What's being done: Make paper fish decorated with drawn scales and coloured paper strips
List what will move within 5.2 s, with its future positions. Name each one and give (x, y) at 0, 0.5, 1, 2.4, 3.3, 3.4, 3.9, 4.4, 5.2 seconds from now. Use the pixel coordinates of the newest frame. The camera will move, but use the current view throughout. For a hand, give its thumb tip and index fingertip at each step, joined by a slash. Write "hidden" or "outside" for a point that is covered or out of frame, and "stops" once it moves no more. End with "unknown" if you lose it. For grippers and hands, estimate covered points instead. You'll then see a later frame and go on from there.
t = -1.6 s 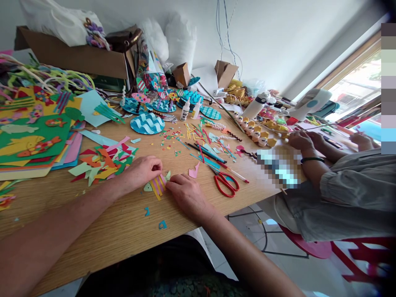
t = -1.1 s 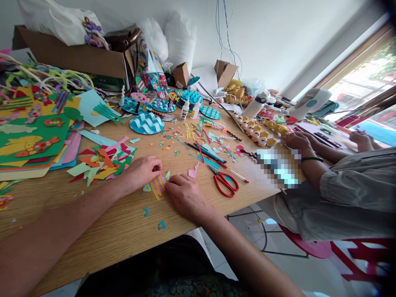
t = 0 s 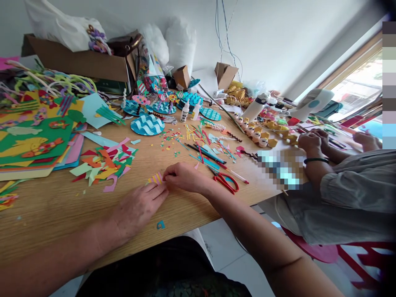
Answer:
left hand: (154, 197)/(169, 193) (154, 199)/(169, 193) (153, 203)/(169, 196) (150, 165)/(155, 165) (151, 172)/(156, 167) (151, 173)/(157, 169) (149, 175)/(156, 172) (151, 172)/(156, 172) (176, 155)/(168, 162)
right hand: (169, 178)/(163, 184) (164, 173)/(159, 178) (165, 170)/(160, 175) (209, 181)/(206, 184) (209, 142)/(205, 143) (206, 140)/(203, 140) (201, 138)/(202, 138) (207, 136)/(206, 138) (175, 164)/(179, 158)

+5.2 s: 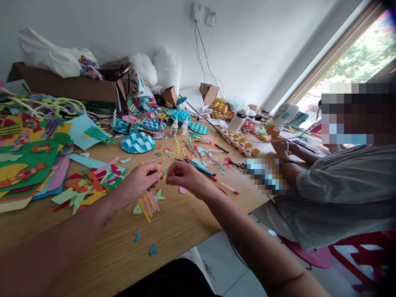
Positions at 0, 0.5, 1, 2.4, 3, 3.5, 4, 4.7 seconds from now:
yellow paper strip: (165, 174) (162, 178) (159, 187) (156, 198) stops
left hand: (166, 173)/(159, 181) (160, 171)/(152, 178) (164, 181)/(157, 190) (152, 189)/(151, 193) (152, 189)/(151, 194) (151, 189)/(152, 192) (152, 185)/(151, 190) (148, 216)/(164, 211)
right hand: (166, 182)/(169, 177) (174, 187)/(174, 182) (170, 193)/(165, 196) (161, 206)/(159, 210) (161, 206)/(160, 210) (159, 209)/(159, 211) (166, 211)/(164, 216) (160, 195)/(156, 202)

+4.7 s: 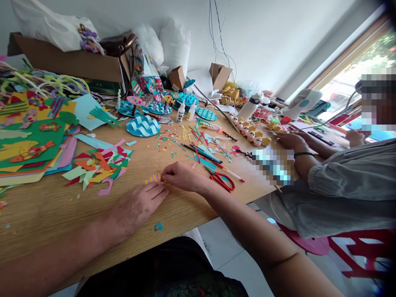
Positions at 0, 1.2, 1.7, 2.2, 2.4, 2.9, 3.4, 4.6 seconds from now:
left hand: (154, 196)/(169, 193) (151, 200)/(167, 193) (151, 200)/(166, 194) (146, 199)/(166, 192) (142, 181)/(158, 176) (146, 177)/(161, 176) stops
right hand: (165, 177)/(162, 184) (162, 174)/(160, 179) (161, 172)/(158, 176) (163, 172)/(160, 178) (167, 184)/(164, 189) (166, 190)/(164, 191) (167, 193)/(164, 193) (165, 183)/(160, 190)

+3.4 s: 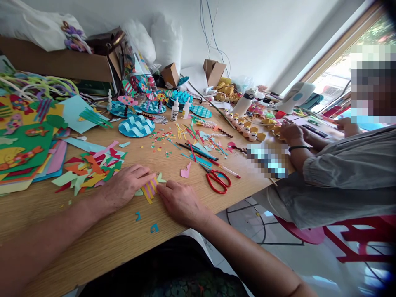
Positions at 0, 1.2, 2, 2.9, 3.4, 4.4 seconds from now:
left hand: (140, 180)/(156, 177) (140, 177)/(153, 177) (144, 177)/(155, 177) (141, 178)/(151, 179) (132, 179)/(150, 180) (152, 210)/(161, 199)
right hand: (162, 194)/(160, 194) (160, 184)/(155, 191) (160, 183)/(159, 192) (162, 185)/(158, 194) (158, 182)/(155, 191) (153, 176)/(152, 183)

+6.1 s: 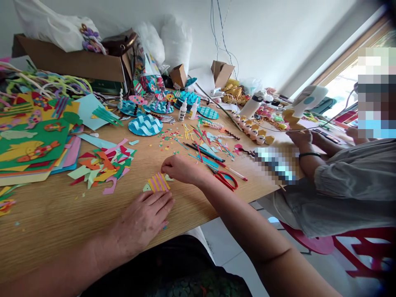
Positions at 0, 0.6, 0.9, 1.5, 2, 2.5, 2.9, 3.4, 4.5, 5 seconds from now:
left hand: (168, 214)/(175, 201) (174, 229)/(182, 214) (159, 223)/(170, 214) (160, 221)/(166, 207) (160, 226)/(166, 212) (158, 216)/(166, 203) (160, 221)/(168, 207) (142, 206)/(153, 196) (134, 185)/(138, 177) (145, 182)/(147, 177)
right hand: (166, 170)/(162, 176) (169, 170)/(165, 176) (166, 179)/(167, 186) (157, 177)/(155, 184) (154, 172)/(152, 178) (161, 179)/(160, 187) (156, 179)/(155, 188) (175, 168)/(171, 173) stops

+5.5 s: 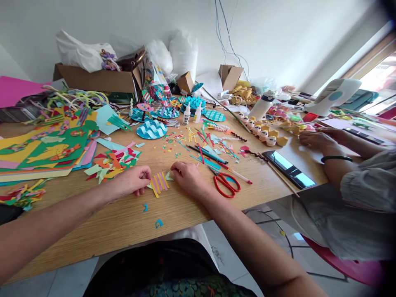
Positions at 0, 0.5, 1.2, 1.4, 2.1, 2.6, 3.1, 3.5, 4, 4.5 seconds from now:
striped green paper fish: (159, 182) (160, 180) (160, 171) stops
yellow paper strip: (166, 180) (166, 180) (169, 172) (169, 171) (171, 171) (167, 172) (169, 164) stops
left hand: (156, 183)/(150, 181) (156, 178)/(156, 173) (149, 163)/(152, 155) (148, 165)/(152, 157) (146, 161)/(151, 158) (160, 173)/(161, 171) (158, 170)/(160, 173) (157, 171)/(157, 175) (158, 171)/(156, 177) unknown
right hand: (175, 172)/(170, 174) (175, 172)/(171, 175) (175, 161)/(170, 168) (176, 167)/(172, 170) (164, 171)/(169, 169) (161, 170)/(166, 170) (157, 172)/(161, 171) stops

